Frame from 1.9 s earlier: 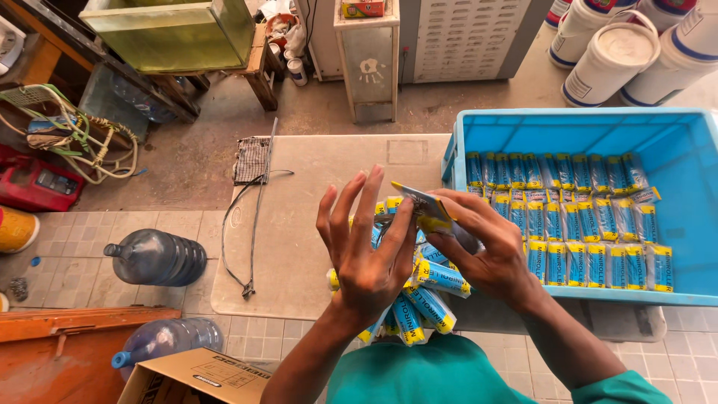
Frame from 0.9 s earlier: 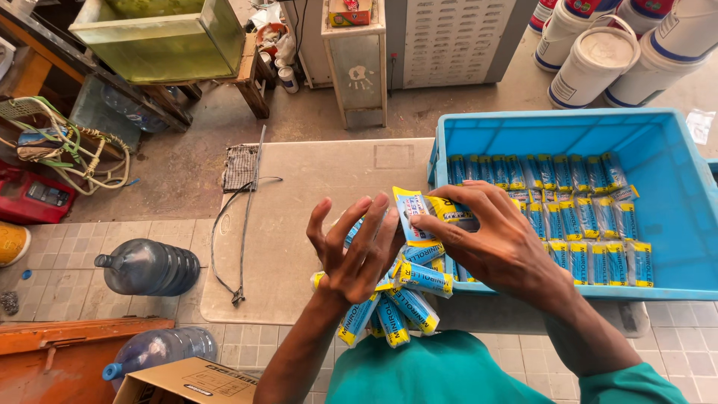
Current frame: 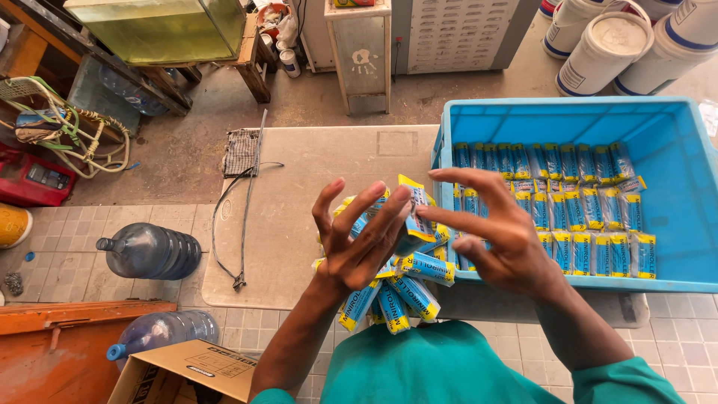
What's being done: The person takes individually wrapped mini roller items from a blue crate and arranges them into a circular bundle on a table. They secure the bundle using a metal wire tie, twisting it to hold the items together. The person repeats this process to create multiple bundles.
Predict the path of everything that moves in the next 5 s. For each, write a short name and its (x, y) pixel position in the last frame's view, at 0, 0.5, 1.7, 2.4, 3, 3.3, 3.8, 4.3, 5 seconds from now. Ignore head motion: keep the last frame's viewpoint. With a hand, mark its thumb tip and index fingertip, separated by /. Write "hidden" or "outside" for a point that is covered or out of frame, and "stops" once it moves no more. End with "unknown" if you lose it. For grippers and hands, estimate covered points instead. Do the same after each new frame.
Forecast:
circular bundle of mini rollers: (387, 269) (387, 269) (387, 269) (387, 269) (387, 269) (387, 269) (387, 269) (383, 255) (383, 260)
frayed grey wire tie: (413, 206) (414, 214) (391, 191) (427, 211) (444, 199) (446, 197) (447, 198) (441, 205) (429, 209)
wrapped blue and yellow mini roller: (416, 217) (423, 239) (422, 259) (441, 246) (456, 254) (435, 237) (411, 230) (396, 262) (397, 296)
left hand: (411, 213)/(409, 208) (416, 232)/(418, 232) (427, 223)/(428, 236) (417, 228)/(422, 230) (422, 213)/(428, 221) (414, 223)/(420, 221) (407, 248)/(420, 225) (415, 242)/(415, 220) (393, 269)/(399, 262)
right hand: (459, 247)/(421, 212) (422, 239)/(421, 212) (436, 215)/(430, 222) (441, 209)/(430, 205) (431, 208)/(428, 203) (438, 194)/(435, 196) (438, 192)/(432, 192) (433, 201)/(435, 196) (425, 202)/(429, 196)

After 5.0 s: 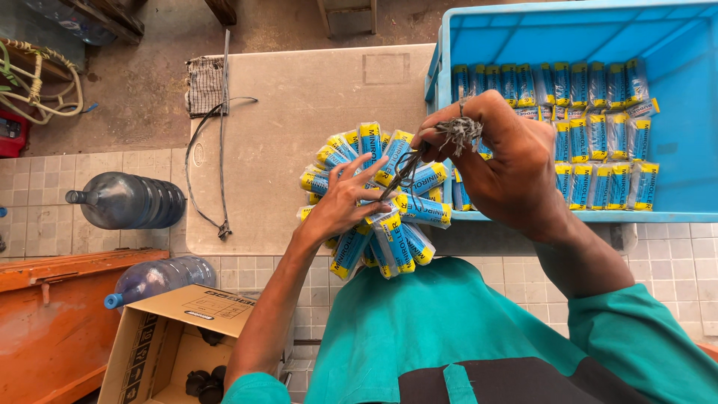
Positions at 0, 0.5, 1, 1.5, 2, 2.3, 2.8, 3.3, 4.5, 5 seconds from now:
frayed grey wire tie: (435, 144) (432, 160) (414, 147) (397, 143) (425, 153) (457, 145) (592, 131) (414, 205) (384, 96) (358, 180)
wrapped blue and yellow mini roller: hidden hidden hidden hidden hidden hidden hidden (513, 189) (448, 117) (404, 96)
left hand: (386, 211)/(393, 203) (386, 201)/(391, 194) (414, 169)/(404, 175) (406, 132)/(414, 149) (406, 169)/(434, 152) (450, 152)/(473, 132) (590, 134)/(605, 120) (502, 189)/(503, 187) (387, 93)/(385, 82) (384, 95)/(382, 93)
right hand: (431, 134)/(434, 127) (427, 151)/(425, 143) (403, 186)/(410, 195) (400, 176)/(398, 177) (402, 143)/(397, 145) (457, 127)/(447, 120) (623, 117)/(621, 97) (512, 210)/(504, 214) (464, 117)/(441, 77) (449, 109)/(405, 89)

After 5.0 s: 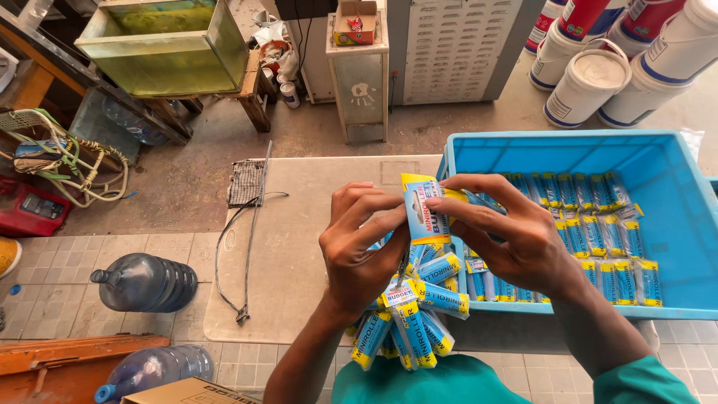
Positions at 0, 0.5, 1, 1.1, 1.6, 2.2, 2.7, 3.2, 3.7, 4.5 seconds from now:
frayed grey wire tie: (401, 269) (424, 244) (444, 222) (442, 220) (449, 225) (450, 229) (460, 226) (422, 225) (425, 207) (468, 208)
wrapped blue and yellow mini roller: (433, 211) (467, 213) (468, 222) (464, 220) (475, 231) (458, 249) (459, 241) (460, 259) (457, 252) (453, 251)
left hand: (419, 210)/(420, 210) (446, 221)/(441, 214) (441, 222)/(434, 216) (441, 220)/(432, 214) (449, 236)/(451, 234) (454, 239)/(446, 240) (455, 229)/(461, 229) (445, 235)/(453, 251) (448, 224)/(448, 240) (440, 243)/(434, 242)
right hand: (465, 221)/(435, 208) (488, 229)/(466, 209) (491, 234)/(464, 220) (494, 232)/(461, 220) (462, 246)/(459, 214) (462, 239)/(452, 221) (465, 236)/(451, 206) (457, 222)/(446, 215) (459, 213)/(450, 213) (497, 183)/(467, 185)

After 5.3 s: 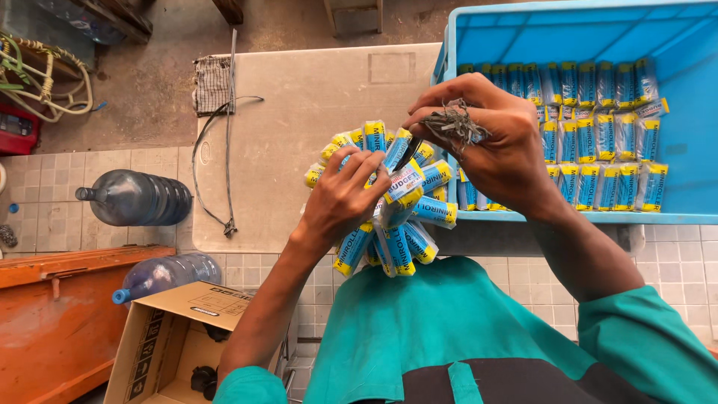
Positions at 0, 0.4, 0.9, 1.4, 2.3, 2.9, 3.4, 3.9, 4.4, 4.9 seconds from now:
circular bundle of mini rollers: (381, 202) (378, 204) (380, 203) (377, 204) (382, 202) (381, 201) (378, 199) (375, 193) (344, 147) (248, 18)
frayed grey wire tie: (443, 127) (424, 156) (430, 167) (414, 181) (462, 183) (447, 183) (441, 174) (411, 157) (325, 54) outside
wrapped blue and yellow mini roller: (402, 194) (398, 205) (390, 233) (390, 234) (390, 236) (389, 236) (387, 238) (385, 234) (363, 175) (286, 59)
left hand: (393, 184)/(387, 173) (405, 233)/(415, 172) (412, 206)/(402, 196) (444, 204)/(410, 151) (351, 176)/(401, 180) (376, 188)/(410, 173) (380, 205)/(402, 183) (376, 198)/(388, 180) (340, 145)/(346, 151) (298, 59)/(300, 30)
right hand: (415, 132)/(413, 122) (408, 139)/(402, 133) (411, 140)/(404, 133) (412, 141)/(398, 133) (433, 140)/(413, 141) (429, 148)/(408, 150) (420, 181)/(416, 153) (409, 141)/(390, 138) (310, 45)/(300, 46) outside

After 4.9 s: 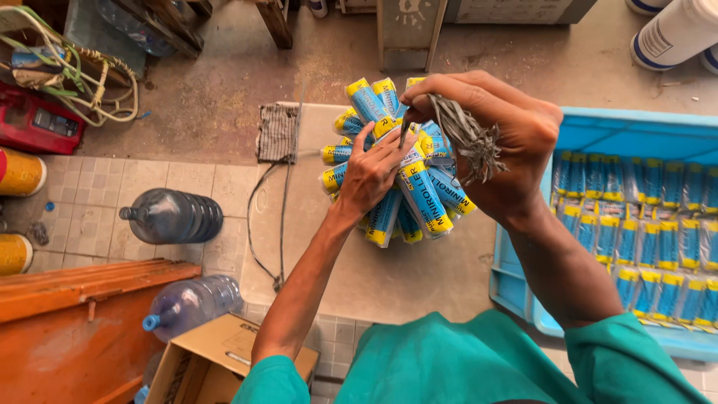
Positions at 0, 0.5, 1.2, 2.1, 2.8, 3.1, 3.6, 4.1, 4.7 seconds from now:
circular bundle of mini rollers: (398, 160) (369, 118) (370, 109) (353, 120) (364, 123) (359, 117) (357, 119) (362, 129) (357, 131)
frayed grey wire tie: (454, 123) (413, 74) (442, 90) (427, 114) (398, 135) stops
wrapped blue and yellow mini roller: (422, 194) (384, 143) (389, 132) (372, 145) (383, 150) (370, 135) (371, 135) (381, 160) (379, 165)
left hand: (400, 156)/(414, 135) (374, 116)/(385, 99) (371, 107)/(376, 92) (344, 113)/(352, 100) (367, 134)/(360, 104) (353, 120)/(349, 92) (352, 124)/(350, 97) (348, 145)/(333, 113) (330, 190)/(312, 168)
right hand: (418, 101)/(412, 98) (369, 46)/(369, 40) (396, 53)/(393, 43) (421, 99)/(431, 96) (395, 129)/(407, 99) (367, 128)/(369, 102) (361, 136)/(369, 104) (384, 134)/(395, 103) (390, 175)/(400, 147)

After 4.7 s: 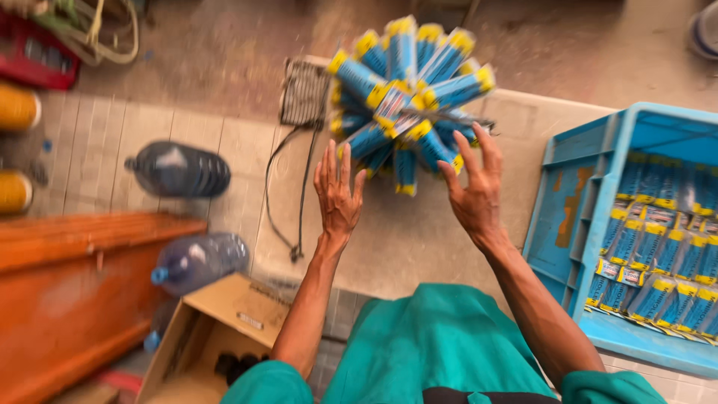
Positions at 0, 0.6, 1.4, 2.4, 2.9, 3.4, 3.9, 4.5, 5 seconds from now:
long grey knotted wire tie: (306, 168) (306, 168) (320, 188) (443, 213) (534, 298) (518, 303) (575, 313) (602, 322) (536, 313)
wrapped blue and yellow mini roller: hidden hidden hidden hidden (653, 303) (653, 303) (653, 303) (595, 286) (680, 314)
left hand: (366, 172)/(348, 146) (299, 251)/(293, 242) (320, 234)/(321, 229) (365, 263)/(365, 261) (475, 256)/(483, 240) (649, 324)/(667, 322) (705, 338)/outside (702, 317)/(711, 319) (682, 310)/(693, 308)
right hand: (440, 163)/(457, 133) (351, 245)/(346, 230) (309, 205)/(311, 213) (484, 225)/(474, 219) (629, 301)/(633, 296) (610, 308)/(605, 301) (679, 308)/(673, 296) (611, 298)/(604, 298) (678, 325)/(664, 284)

